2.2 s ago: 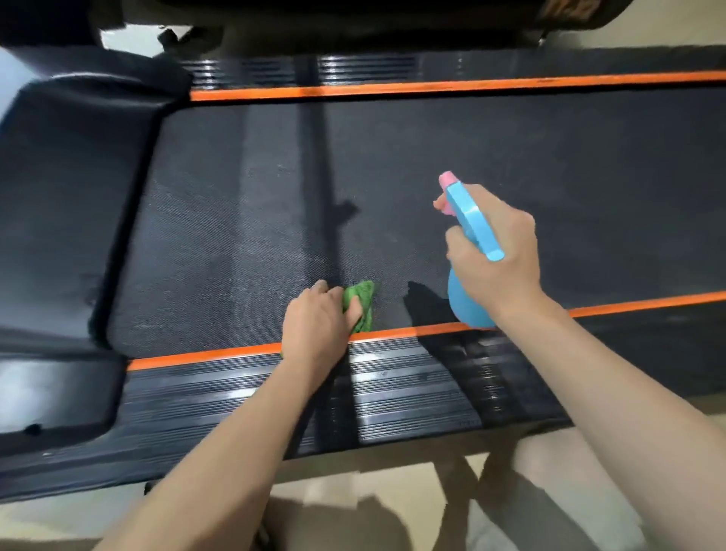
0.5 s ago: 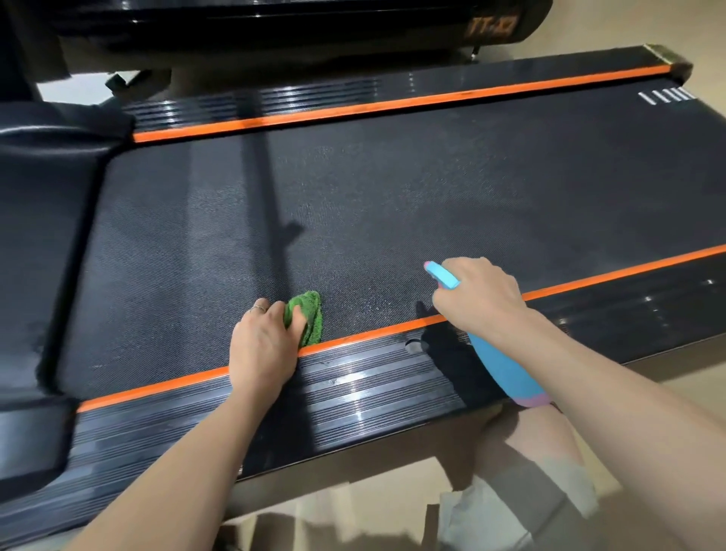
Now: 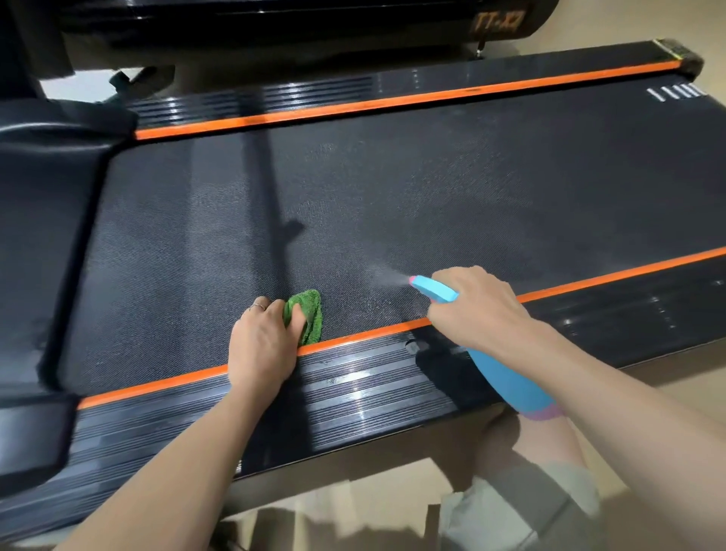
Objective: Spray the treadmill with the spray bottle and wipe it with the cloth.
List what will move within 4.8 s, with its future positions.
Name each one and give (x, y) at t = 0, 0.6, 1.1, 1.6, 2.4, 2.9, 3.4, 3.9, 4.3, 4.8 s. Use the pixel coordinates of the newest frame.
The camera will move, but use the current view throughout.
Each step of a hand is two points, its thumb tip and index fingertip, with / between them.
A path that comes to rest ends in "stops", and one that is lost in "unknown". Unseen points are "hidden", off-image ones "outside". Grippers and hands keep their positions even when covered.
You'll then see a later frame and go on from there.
blue spray bottle with pink nozzle: (488, 352) (516, 357) (508, 306) (510, 309) (511, 310) (510, 311) (508, 305) (590, 296) (588, 295) (579, 286)
green cloth: (301, 317) (299, 318) (382, 300) (335, 307) (447, 296) (434, 282) (418, 291) (476, 291) (478, 291) (495, 289)
left hand: (298, 305)/(282, 330) (294, 305)/(282, 329) (394, 293)/(376, 304) (332, 294)/(311, 310) (447, 283)/(427, 285) (429, 267)/(414, 269) (418, 283)/(402, 287) (475, 288)/(458, 289) (483, 292)/(460, 289) (495, 289)/(478, 279)
right hand: (440, 304)/(445, 305) (461, 313)/(461, 313) (508, 281)/(497, 253) (512, 288)/(503, 255) (512, 290)/(505, 252) (512, 288)/(505, 255) (514, 282)/(506, 248) (604, 264)/(597, 232) (598, 265)/(597, 232) (592, 264)/(589, 232)

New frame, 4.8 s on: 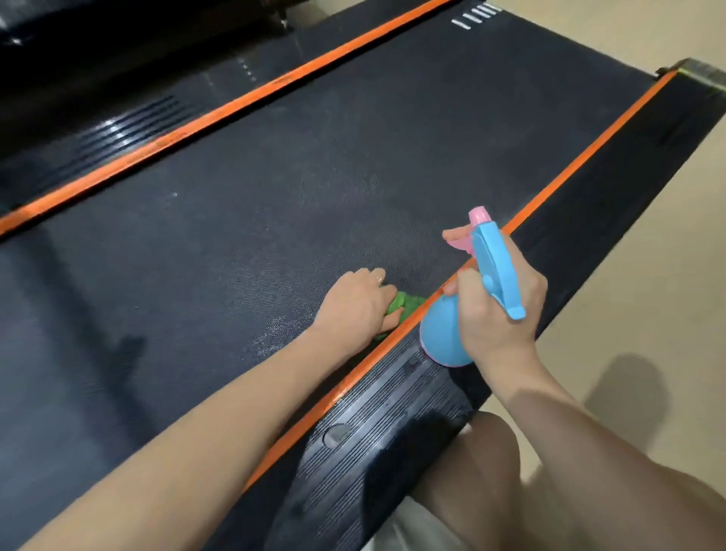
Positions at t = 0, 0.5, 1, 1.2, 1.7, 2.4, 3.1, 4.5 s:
blue spray bottle with pink nozzle: (467, 302) (466, 299) (385, 309) (383, 307) (475, 345) (519, 364) (492, 329) (476, 313)
green cloth: (396, 307) (400, 301) (341, 298) (299, 372) (368, 293) (348, 345) (367, 296) (292, 355)
left hand: (396, 308)/(375, 302) (397, 296)/(376, 292) (337, 286)/(324, 291) (288, 369)/(267, 376) (372, 282)/(353, 284) (356, 341)/(333, 343) (372, 289)/(350, 271) (287, 350)/(262, 353)
right hand: (470, 274)/(453, 235) (468, 273)/(451, 231) (380, 276)/(360, 236) (374, 275)/(352, 235) (455, 283)/(446, 276) (489, 286)/(487, 300) (474, 273)/(465, 263) (467, 267)/(456, 250)

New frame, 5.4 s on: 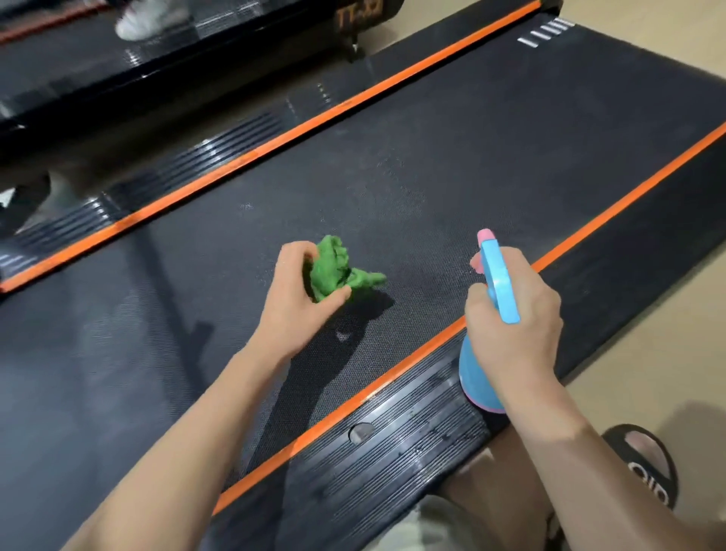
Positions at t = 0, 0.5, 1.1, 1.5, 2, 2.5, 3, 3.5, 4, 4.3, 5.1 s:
blue spray bottle with pink nozzle: (489, 332) (485, 335) (483, 334) (477, 331) (470, 326) (474, 324) (485, 331) (544, 328) (581, 237) (582, 224) (623, 192)
green cloth: (338, 273) (349, 313) (352, 327) (344, 316) (300, 341) (305, 362) (375, 308) (439, 265) (456, 261) (467, 242) (521, 206)
left hand: (347, 294)/(320, 268) (331, 342)/(332, 306) (357, 313)/(333, 303) (370, 316)/(347, 315) (316, 370)/(300, 343) (321, 380)/(305, 373) (394, 320)/(380, 316) (462, 269)/(446, 268) (477, 266)/(461, 268) (487, 243)/(473, 246) (553, 215)/(534, 216)
right hand: (481, 287)/(476, 272) (475, 289)/(470, 275) (468, 286)/(467, 276) (462, 284)/(461, 278) (456, 283)/(451, 273) (460, 280)/(456, 271) (478, 290)/(471, 270) (551, 288)/(537, 255) (587, 206)/(572, 183) (580, 206)/(569, 175) (624, 170)/(611, 136)

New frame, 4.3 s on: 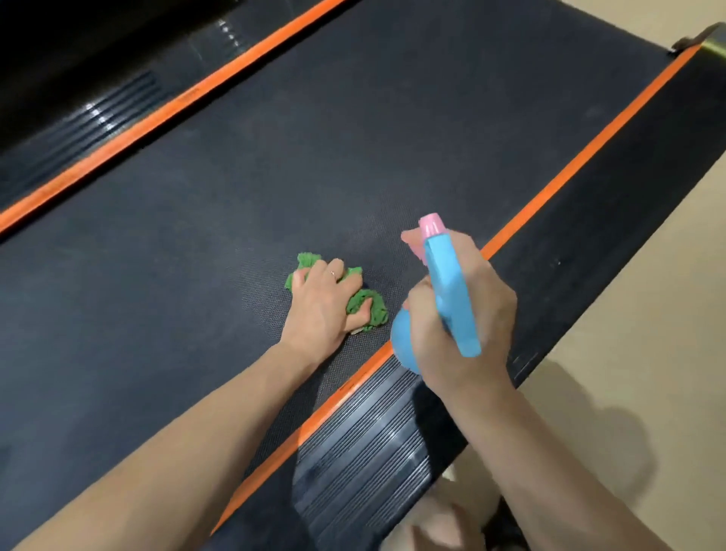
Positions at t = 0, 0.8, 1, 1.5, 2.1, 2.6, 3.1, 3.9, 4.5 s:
blue spray bottle with pink nozzle: (431, 312) (493, 247) (498, 260) (610, 394) (539, 297) (540, 311) (586, 318) (584, 273) (580, 271)
green cloth: (337, 292) (404, 232) (369, 284) (382, 268) (354, 295) (353, 295) (353, 294) (397, 264) (427, 234)
left hand: (358, 295)/(348, 292) (438, 246)/(423, 241) (398, 310)/(383, 301) (417, 276)/(402, 275) (382, 298)/(367, 300) (381, 298)/(368, 302) (381, 297)/(368, 300) (426, 287)/(409, 283) (459, 253)/(443, 249)
right hand: (429, 286)/(414, 239) (492, 217)/(474, 168) (500, 222)/(480, 181) (531, 311)/(529, 311) (476, 264)/(481, 275) (470, 283)/(476, 299) (517, 252)/(515, 248) (577, 203)/(556, 197) (581, 202)/(567, 195)

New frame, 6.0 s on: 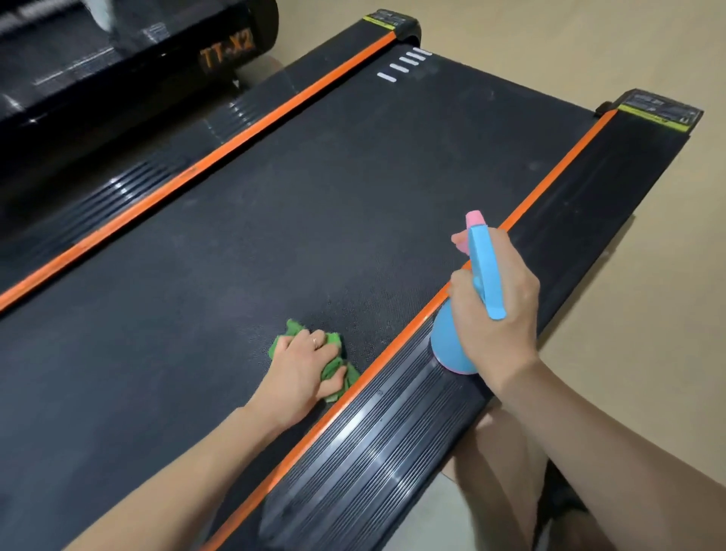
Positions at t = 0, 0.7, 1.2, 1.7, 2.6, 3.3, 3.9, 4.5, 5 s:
blue spray bottle with pink nozzle: (467, 309) (469, 305) (473, 307) (522, 262) (572, 202) (604, 158) (572, 198) (568, 203) (574, 195)
green cloth: (315, 358) (329, 346) (376, 301) (432, 236) (466, 203) (491, 173) (433, 240) (444, 229) (495, 170)
left hand: (340, 366)/(326, 370) (350, 358)/(339, 363) (404, 307)/(391, 310) (458, 241)/(450, 246) (493, 204)/(479, 216) (514, 173)/(509, 180) (468, 247)/(453, 256) (477, 238)/(462, 245) (518, 182)/(516, 178)
right hand: (468, 271)/(456, 240) (469, 275)/(457, 243) (474, 271)/(461, 236) (530, 231)/(524, 197) (575, 171)/(566, 134) (610, 131)/(595, 109) (570, 176)/(559, 149) (573, 177)/(562, 144) (582, 168)/(564, 151)

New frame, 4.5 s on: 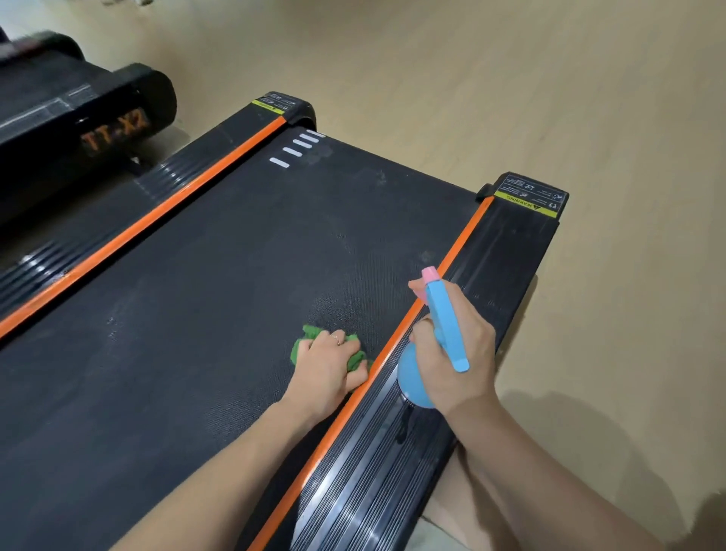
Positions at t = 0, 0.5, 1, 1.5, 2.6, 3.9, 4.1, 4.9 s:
blue spray bottle with pink nozzle: (430, 350) (433, 342) (497, 333) (514, 317) (492, 310) (540, 287) (535, 290) (495, 248)
green cloth: (329, 352) (383, 272) (331, 354) (331, 351) (331, 351) (331, 352) (331, 350) (403, 248)
left hand: (364, 360)/(352, 366) (408, 281)/(404, 279) (365, 358)/(353, 367) (368, 354)/(356, 362) (370, 351)/(358, 358) (368, 351)/(357, 362) (368, 349)/(357, 360) (427, 248)/(420, 252)
right hand: (431, 320)/(416, 282) (437, 312)/(421, 287) (462, 276)/(460, 277) (469, 264)/(467, 266) (442, 257)/(448, 263) (507, 233)/(507, 234) (503, 234)/(507, 237) (494, 221)/(486, 193)

